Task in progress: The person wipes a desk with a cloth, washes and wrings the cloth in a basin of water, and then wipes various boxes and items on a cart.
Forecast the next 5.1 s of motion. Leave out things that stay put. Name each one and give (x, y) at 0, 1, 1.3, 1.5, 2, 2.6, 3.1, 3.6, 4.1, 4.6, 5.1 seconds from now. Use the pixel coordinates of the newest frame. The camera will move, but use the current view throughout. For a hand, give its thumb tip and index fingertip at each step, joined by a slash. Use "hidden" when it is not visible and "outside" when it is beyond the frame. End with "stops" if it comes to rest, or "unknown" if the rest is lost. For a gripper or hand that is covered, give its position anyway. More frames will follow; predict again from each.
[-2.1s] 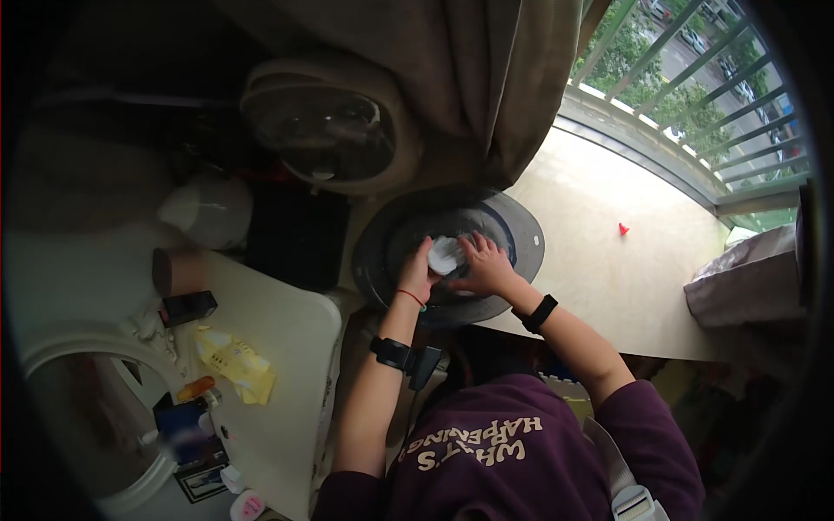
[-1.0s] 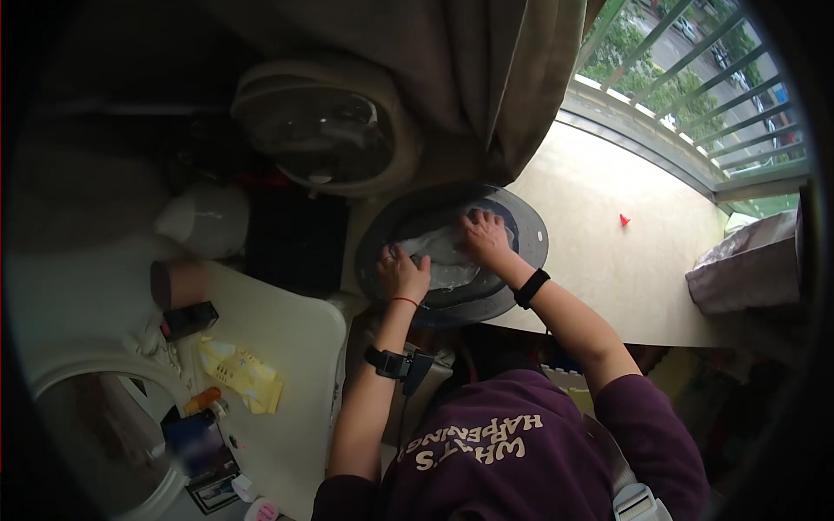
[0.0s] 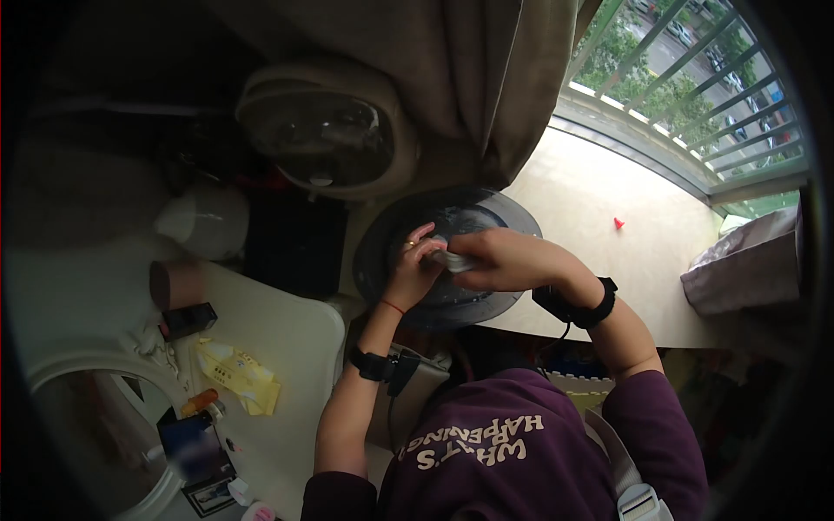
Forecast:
white cleaning cloth: (451, 260) (444, 263) (448, 266) (453, 266) (437, 270) (425, 255) (443, 260) (425, 268) (444, 264) (437, 248) (445, 254)
left hand: (442, 260)/(442, 243) (435, 261)/(411, 231) (435, 279)/(409, 240) (441, 283)/(420, 245) (430, 258)/(417, 255) (395, 255)/(406, 260) (420, 261)/(415, 258) (388, 256)/(396, 256) (404, 275)/(394, 265) (441, 290)/(425, 254) (440, 256)/(434, 257)
right hand: (465, 284)/(460, 261) (448, 250)/(444, 236) (450, 250)/(450, 233) (455, 244)/(456, 221) (435, 262)/(433, 255) (464, 255)/(459, 248) (458, 252)/(467, 248) (467, 228)/(471, 230) (492, 246)/(489, 240) (449, 257)/(446, 242) (440, 259)/(443, 248)

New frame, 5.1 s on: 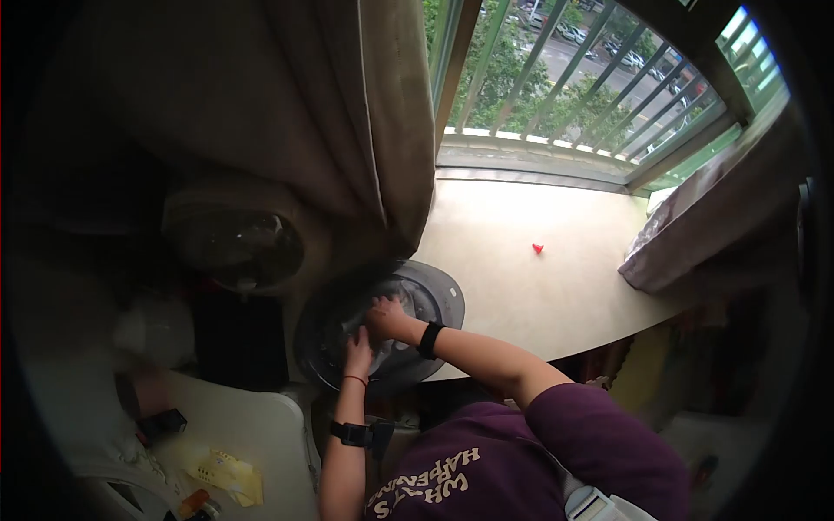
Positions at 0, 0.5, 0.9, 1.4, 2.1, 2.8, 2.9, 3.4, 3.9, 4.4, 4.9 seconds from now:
white cleaning cloth: (375, 326) (372, 336) (382, 354) (373, 337) (370, 319) (388, 349) (385, 349) (381, 365) (440, 454) (542, 502) outside
left hand: (370, 330)/(367, 331) (347, 333)/(369, 330) (367, 347)/(394, 338) (399, 345)/(395, 340) (395, 337)/(383, 332) (399, 350)/(380, 332) (398, 355)/(377, 336) (394, 375)/(367, 361) (462, 464)/(449, 435) (539, 504)/(539, 488) outside
right hand: (371, 332)/(372, 321) (367, 323)/(368, 321) (357, 322)/(353, 340) (360, 341)/(361, 332) (368, 320)/(368, 318) (361, 313)/(362, 325) (367, 315)/(365, 318) (402, 369)/(379, 339) (444, 436)/(424, 441) (567, 496)/(557, 495) outside

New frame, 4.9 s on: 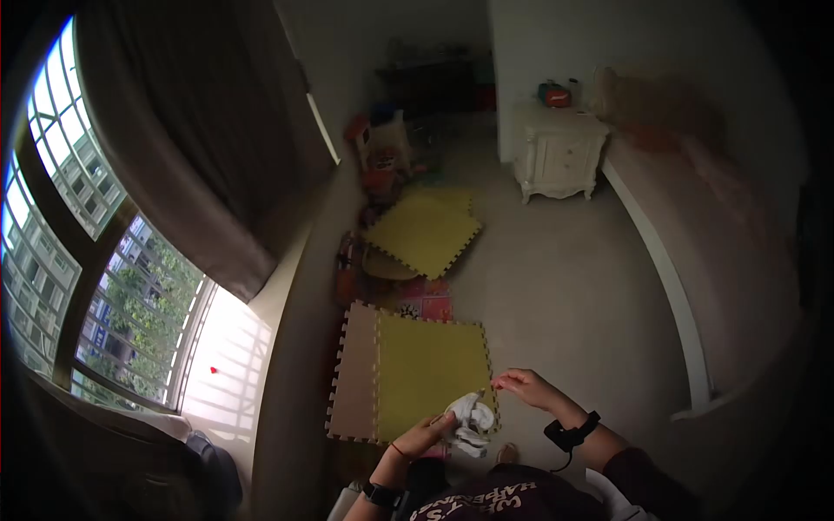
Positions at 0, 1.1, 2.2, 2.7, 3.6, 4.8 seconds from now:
white cleaning cloth: (470, 422) (625, 237) (521, 114) (495, 86) (452, 66) (488, 55)
left hand: (452, 415)/(456, 410) (615, 231)/(610, 234) (502, 114)/(504, 116) (482, 87)/(483, 88) (440, 65)/(438, 65) (486, 51)/(489, 53)
right hand: (500, 382)/(494, 385) (635, 241)/(634, 239) (525, 107)/(525, 112) (499, 83)/(499, 87) (461, 66)/(462, 67) (490, 57)/(490, 56)

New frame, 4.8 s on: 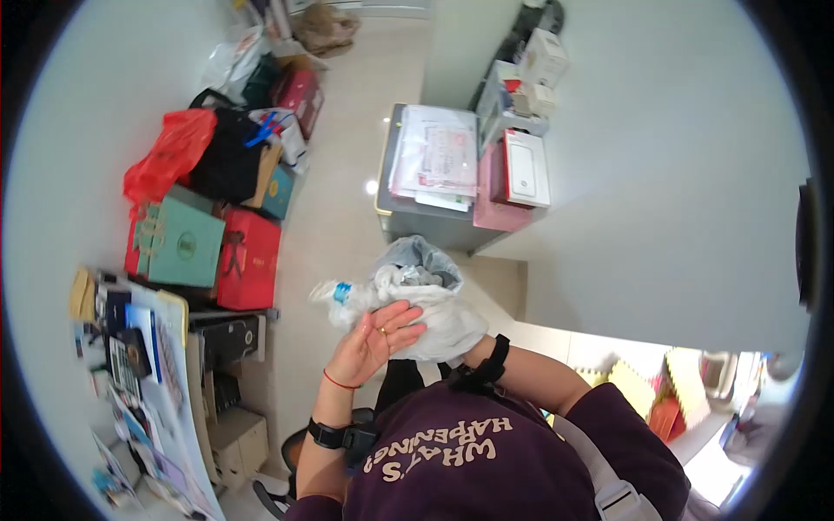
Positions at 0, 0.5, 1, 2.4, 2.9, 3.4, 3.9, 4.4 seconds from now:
white cleaning cloth: (424, 319) (538, 237) (495, 182) (535, 167) (540, 154) (537, 172) (529, 143) (545, 44)
left hand: (364, 312)/(407, 304) (367, 280)/(370, 277) (296, 220)/(303, 221) (471, 132)/(493, 128) (490, 141)/(514, 143) (488, 143)/(515, 142) (493, 128)/(517, 128) (531, 48)/(549, 41)
right hand: (423, 306)/(398, 298) (531, 226)/(531, 209) (491, 163)/(485, 154) (527, 163)/(539, 169) (532, 146)/(541, 147) (546, 170)/(538, 177) (532, 139)/(538, 149) (575, 40)/(579, 49)

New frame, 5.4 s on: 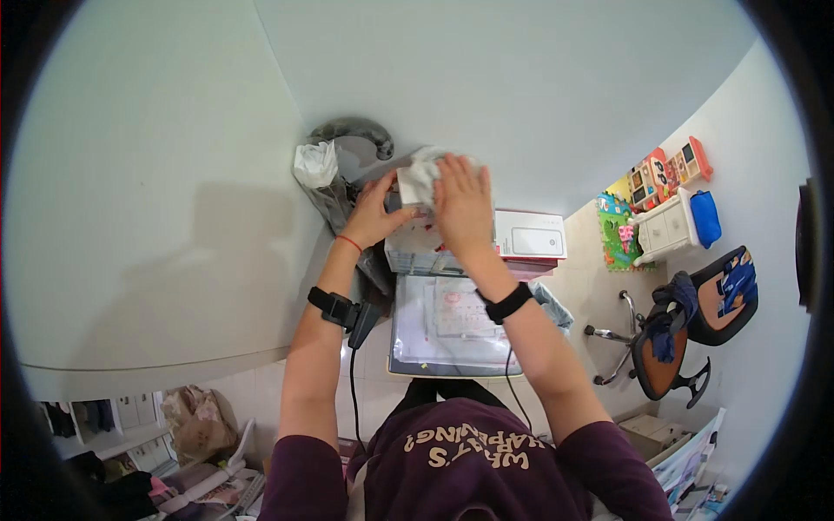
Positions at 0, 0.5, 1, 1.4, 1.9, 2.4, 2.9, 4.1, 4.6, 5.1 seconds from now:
white cleaning cloth: (430, 177) (496, 191) (417, 174) (457, 309) (417, 250) (388, 207) (379, 246) (508, 270) (507, 280) (487, 288)
tall white box with QR code: (412, 193) (434, 186) (441, 183) (435, 187) (350, 246) (344, 321) (342, 290) (414, 184) stops
small red packet: (443, 237) (443, 237) (443, 237) (443, 237) (443, 237) (443, 237) (443, 237) (443, 237) (443, 237) (417, 237)
silver foil packet: (476, 232) (476, 232) (476, 232) (476, 232) (476, 232) (476, 232) (476, 232) (476, 232) (485, 251) (462, 254)
left hand: (411, 213)/(400, 173) (415, 206)/(399, 164) (403, 204)/(398, 167) (417, 206)/(402, 167) (341, 290)/(295, 248) (345, 353)/(304, 321) (346, 326)/(302, 298) (399, 209)/(374, 179) (415, 232)/(386, 216) (423, 243)/(416, 228)
right hand: (438, 183)/(443, 164) (508, 164)/(507, 165) (395, 186)/(400, 180) (458, 273)/(453, 267) (408, 249)/(418, 230) (377, 250)/(381, 215) (389, 268)/(387, 255) (504, 243)/(512, 241) (502, 253)/(507, 257) (479, 258)/(485, 261)

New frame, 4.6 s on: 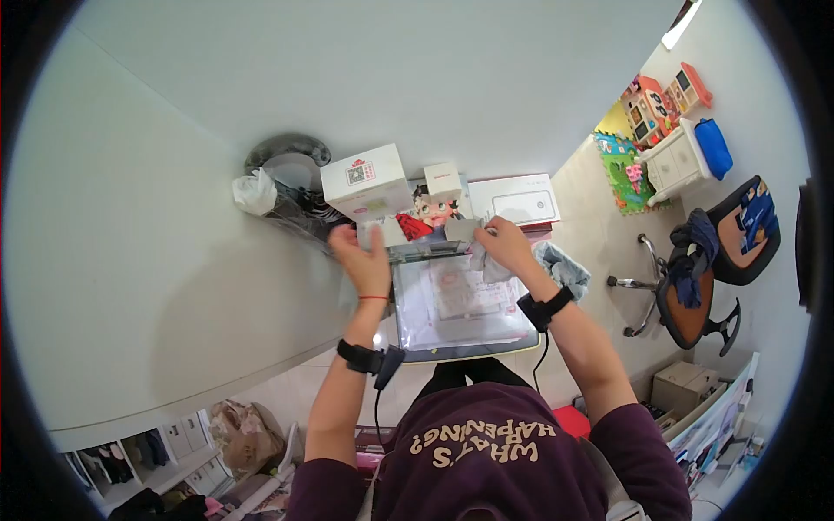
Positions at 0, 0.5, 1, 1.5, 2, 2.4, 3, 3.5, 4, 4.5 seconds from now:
white cleaning cloth: (490, 258) (467, 271) (453, 273) (433, 172) (451, 193) (512, 209) (490, 189) (477, 236) (433, 190) (438, 208)
small white cube box: (443, 181) (443, 181) (443, 181) (446, 177) (448, 174) (467, 182) (464, 226) (461, 264) (429, 272) (426, 271)
small red packet: (413, 227) (386, 230) (369, 225) stops
silver foil packet: (461, 231) (434, 240) (397, 228) stops
left hand: (378, 228)/(346, 219) (393, 235)/(382, 222) (399, 242)/(384, 227) (458, 221)/(431, 194) (479, 221)/(437, 192) (504, 224)/(447, 187) (490, 226)/(463, 201) (470, 285)/(449, 260) (427, 295)/(413, 261) (426, 292)/(412, 263)
right hand: (478, 230)/(487, 232) (451, 242)/(462, 242) (441, 230)/(450, 232) (436, 190)/(434, 176) (462, 179)/(462, 183) (526, 184)/(511, 187) (487, 202)/(495, 194) (483, 232)/(491, 230) (430, 210)/(424, 192) (454, 229)/(443, 213)

